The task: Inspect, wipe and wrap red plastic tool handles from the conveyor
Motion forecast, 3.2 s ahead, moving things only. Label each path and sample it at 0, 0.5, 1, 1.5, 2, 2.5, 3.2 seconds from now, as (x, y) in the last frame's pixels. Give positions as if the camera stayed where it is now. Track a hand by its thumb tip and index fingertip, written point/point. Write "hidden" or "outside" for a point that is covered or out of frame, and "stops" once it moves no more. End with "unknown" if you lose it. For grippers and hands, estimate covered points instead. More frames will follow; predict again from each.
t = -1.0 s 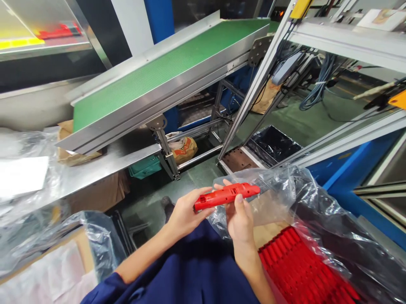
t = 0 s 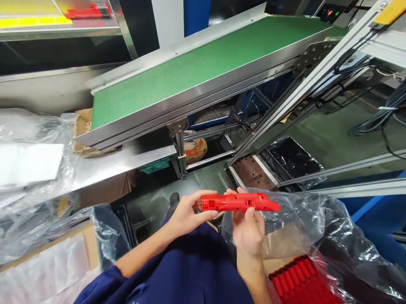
red plastic tool handle: (240, 203) (210, 158) (233, 195) (267, 251) (254, 229) (255, 223) (251, 233)
red plastic tool handle: hidden hidden hidden hidden (269, 260) (292, 274) outside
left hand: (220, 214)/(217, 196) (190, 165)/(195, 154) (221, 193)/(220, 192) (264, 255)/(243, 254) (256, 233)/(236, 243) (255, 225)/(237, 238) (246, 237)/(231, 241)
right hand: (250, 207)/(241, 192) (220, 162)/(215, 153) (247, 201)/(235, 187) (298, 276)/(280, 252) (287, 244)/(280, 242) unknown

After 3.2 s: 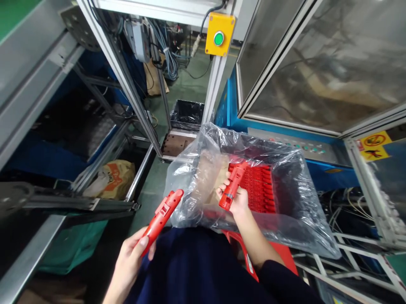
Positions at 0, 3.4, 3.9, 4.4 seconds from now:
red plastic tool handle: (233, 185) hidden hidden outside

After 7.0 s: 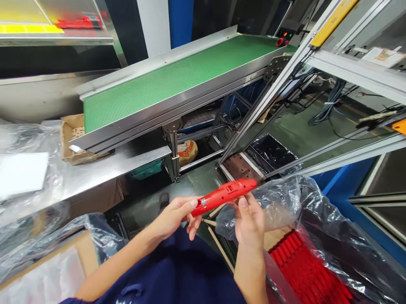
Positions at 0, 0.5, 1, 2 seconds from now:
red plastic tool handle: (223, 197) (212, 162) (205, 130) (248, 104)
left hand: (201, 200)/(212, 208) (196, 167)/(202, 178) (185, 126)/(187, 143) (236, 109)/(233, 99)
right hand: (239, 199)/(235, 188) (211, 161)/(206, 157) (208, 131)/(202, 133) (254, 101)/(249, 103)

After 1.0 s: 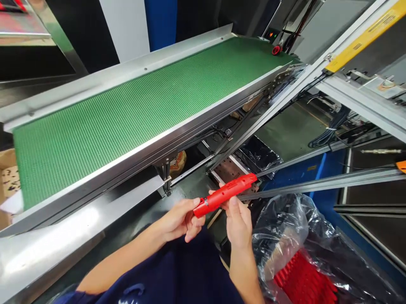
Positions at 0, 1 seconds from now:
red plastic tool handle: (225, 194) (264, 142)
left hand: (202, 200)/(203, 217) (252, 149)/(244, 133)
right hand: (231, 198)/(217, 189) (271, 140)/(262, 137)

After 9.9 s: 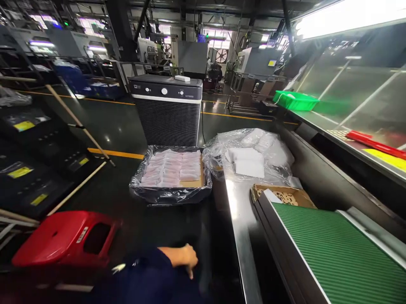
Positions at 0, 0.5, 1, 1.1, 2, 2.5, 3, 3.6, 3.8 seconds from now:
red tool handle with black grip: hidden hidden (224, 206) (234, 206) (230, 198) (226, 200) (227, 202) (229, 199) (229, 200)

